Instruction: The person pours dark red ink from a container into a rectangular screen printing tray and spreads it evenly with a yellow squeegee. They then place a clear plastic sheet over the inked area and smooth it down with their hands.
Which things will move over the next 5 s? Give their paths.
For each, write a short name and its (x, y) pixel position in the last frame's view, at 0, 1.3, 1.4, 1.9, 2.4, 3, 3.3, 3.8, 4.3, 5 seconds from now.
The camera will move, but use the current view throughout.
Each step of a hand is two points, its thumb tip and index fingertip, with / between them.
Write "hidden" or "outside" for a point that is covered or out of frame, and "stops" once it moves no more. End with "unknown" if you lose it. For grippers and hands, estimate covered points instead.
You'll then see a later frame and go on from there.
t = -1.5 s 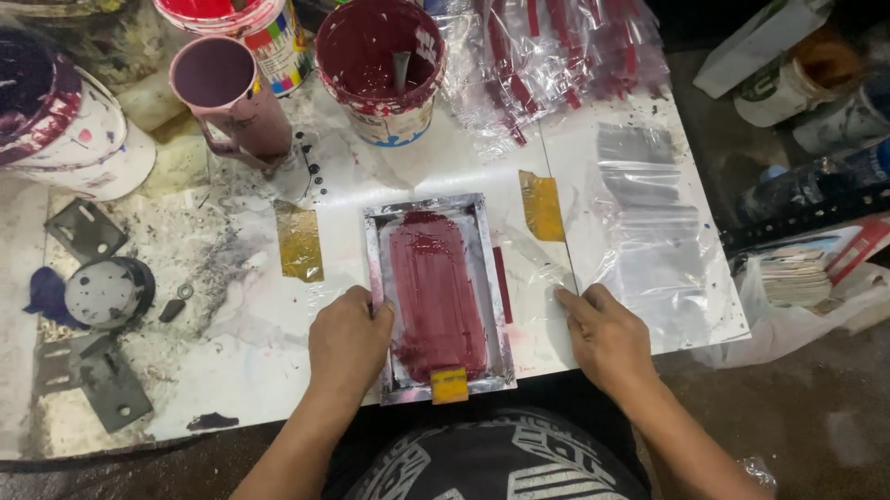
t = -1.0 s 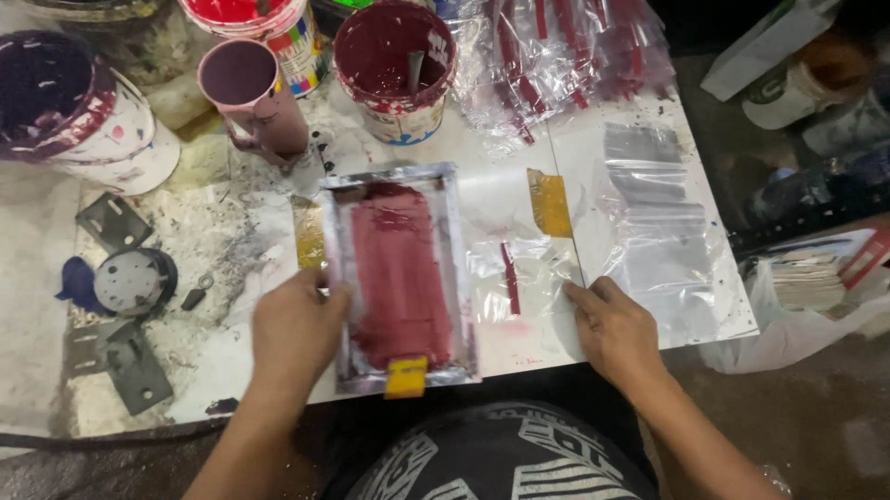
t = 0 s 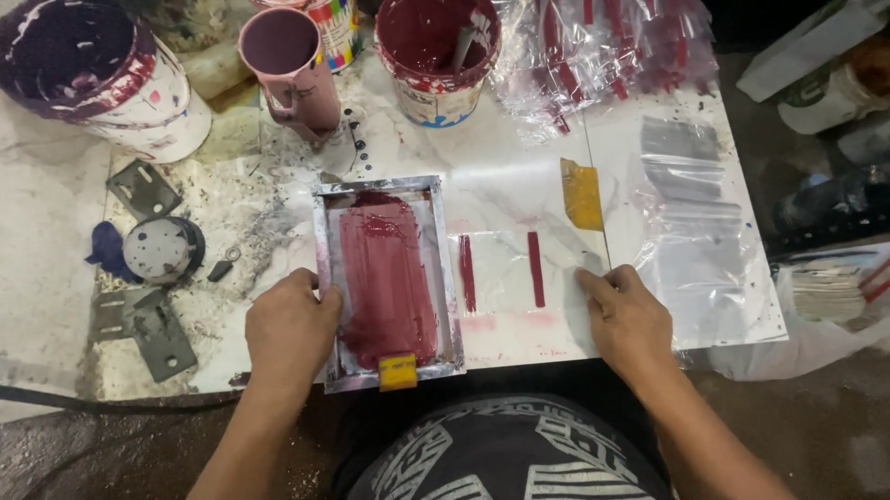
left hand: (332, 295)/(316, 295) (345, 293)/(334, 316) (345, 292)/(337, 302) (345, 292)/(335, 292) (345, 291)/(338, 300) (348, 291)/(338, 312) (348, 291)/(337, 310) (347, 289)/(339, 308) (347, 290)/(340, 310) (365, 356)/(348, 302)
right hand: (595, 297)/(581, 279) (482, 385)/(466, 351) (481, 387)/(467, 350) (481, 387)/(467, 349) (480, 387)/(468, 350) (478, 387)/(469, 348) (479, 387)/(470, 348) (478, 385)/(469, 346) (478, 382)/(469, 346) (389, 368)/(409, 363)

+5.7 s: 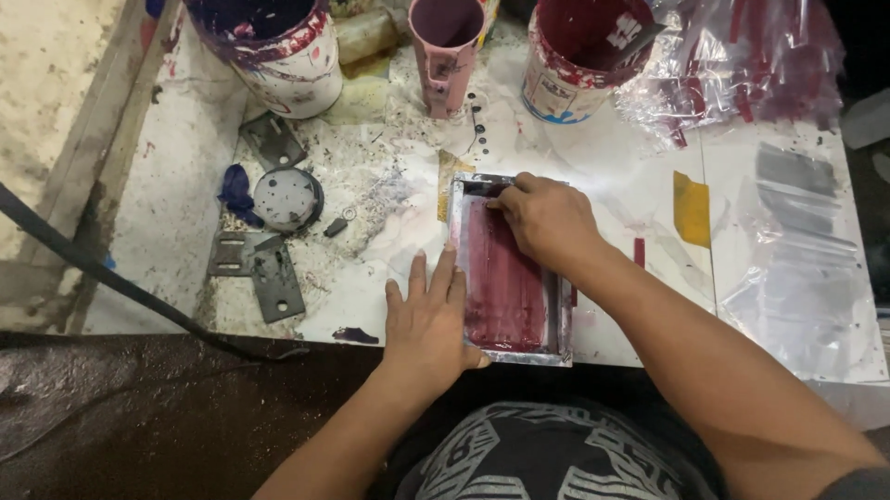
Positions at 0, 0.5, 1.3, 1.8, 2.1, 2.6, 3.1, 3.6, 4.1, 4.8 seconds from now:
yellow squeegee: (502, 204) (499, 332) (508, 214) (512, 193) (501, 293) (517, 206) (509, 217) (508, 194) (514, 332) (510, 211)
right hand: (505, 205)/(506, 209) (520, 345)/(507, 333) (512, 215)/(514, 213) (513, 195)/(514, 195) (509, 306)/(504, 297) (519, 208)/(519, 206) (512, 217)/(512, 213) (510, 197)/(512, 193) (519, 326)/(523, 330) (519, 216)/(520, 210)

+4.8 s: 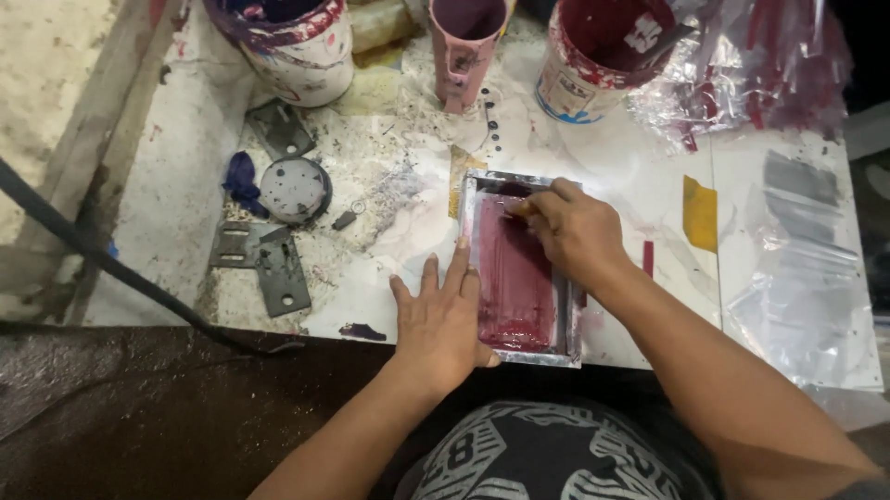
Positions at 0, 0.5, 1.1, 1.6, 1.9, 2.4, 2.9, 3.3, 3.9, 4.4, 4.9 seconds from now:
yellow squeegee: (523, 210) (519, 194) (521, 312) (519, 212) (524, 199) (514, 344) (529, 200) (517, 225) (510, 335) (522, 193) (525, 300)
right hand: (531, 215)/(533, 210) (522, 196)/(527, 196) (526, 314)/(527, 316) (518, 214)/(522, 211) (527, 204)/(529, 199) (530, 352)/(531, 352) (533, 206)/(537, 200) (521, 225)/(525, 222) (534, 342)/(520, 334) (523, 195)/(526, 192) (531, 304)/(537, 301)

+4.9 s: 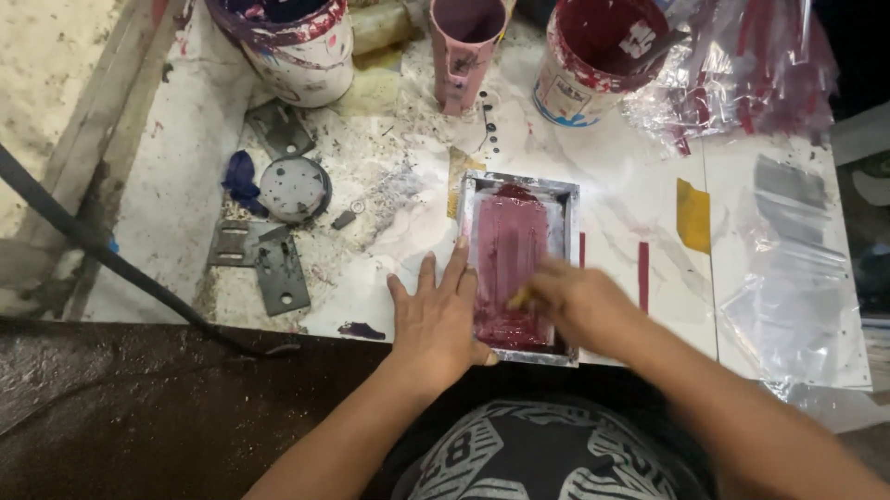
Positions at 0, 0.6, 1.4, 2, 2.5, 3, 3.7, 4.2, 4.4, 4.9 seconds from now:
yellow squeegee: (521, 299) (518, 202) (514, 332) (520, 209) (514, 213) (509, 339) (517, 220) (511, 346) (526, 286) (518, 247)
right hand: (528, 303)/(533, 300) (523, 206)/(523, 205) (530, 342)/(527, 342) (518, 209)/(520, 211) (520, 216)/(521, 213) (526, 347)/(517, 340) (521, 224)/(524, 223) (523, 357)/(515, 352) (542, 288)/(537, 280) (523, 253)/(524, 248)

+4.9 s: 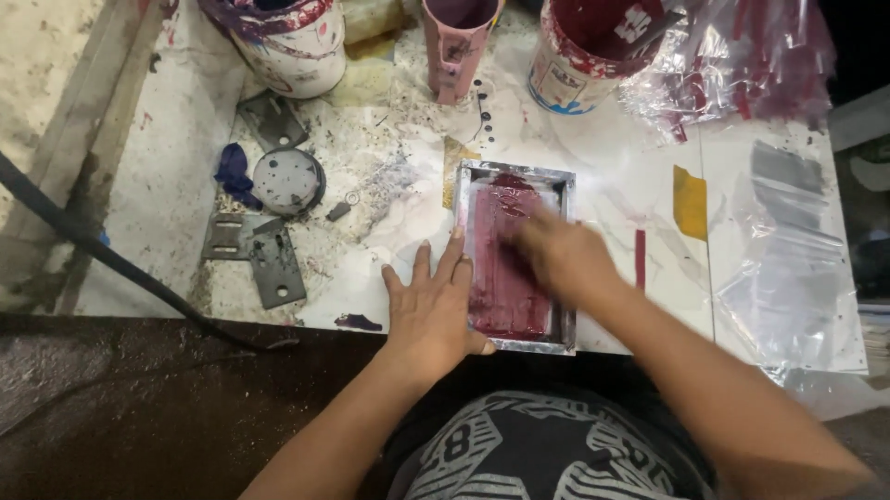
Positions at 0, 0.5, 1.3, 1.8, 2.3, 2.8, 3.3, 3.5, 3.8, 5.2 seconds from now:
metal screen printing frame: (515, 258) (515, 258) (512, 261) (507, 263) (501, 260) (396, 209) (321, 192) (319, 191) (329, 196) (327, 199)
yellow squeegee: (515, 236) (513, 336) (511, 342) (508, 344) (496, 346) (392, 311) (302, 282) (303, 278) (316, 279) (321, 280)
clear plastic sheet with red stripes: (615, 256) (615, 256) (615, 256) (615, 256) (615, 256) (615, 256) (615, 256) (615, 256) (615, 256) (580, 259)
left hand: (488, 350)/(463, 265) (494, 340)/(466, 260) (469, 257)/(438, 238) (469, 257)/(442, 257) (455, 252)/(442, 266) (345, 207)/(338, 217) (249, 181)/(243, 182) (252, 178)/(244, 186) (267, 180)/(260, 186) (473, 250)/(459, 263)
right hand: (519, 242)/(520, 237) (522, 345)/(520, 343) (700, 327)/(702, 305) (694, 319)/(693, 294) (693, 318)/(691, 295) (692, 319)/(689, 296) (691, 317)/(692, 294) (694, 316)/(693, 294) (695, 316)/(695, 293) (692, 280)/(699, 274)

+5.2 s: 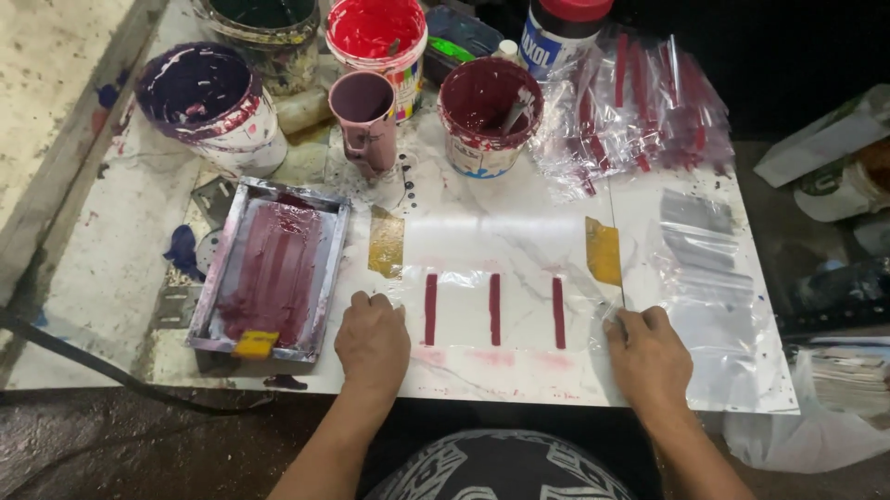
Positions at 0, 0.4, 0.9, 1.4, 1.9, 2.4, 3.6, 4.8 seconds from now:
clear plastic sheet with red stripes: (495, 310) (499, 308) (499, 308) (538, 300) (658, 153) (677, 71) (659, 72) (670, 84)
left hand: (395, 306)/(382, 319) (392, 304)/(390, 316) (395, 304)/(393, 315) (429, 291)/(426, 301) (577, 150)/(594, 142) (624, 113)/(600, 84) (640, 254)/(632, 204) (519, 313)/(513, 276)
right hand: (611, 324)/(621, 318) (613, 324)/(617, 322) (623, 323)/(624, 322) (669, 304)/(662, 308) (790, 160)/(785, 165) (772, 67)/(772, 61) (707, 69)/(684, 73) (696, 314)/(699, 299)

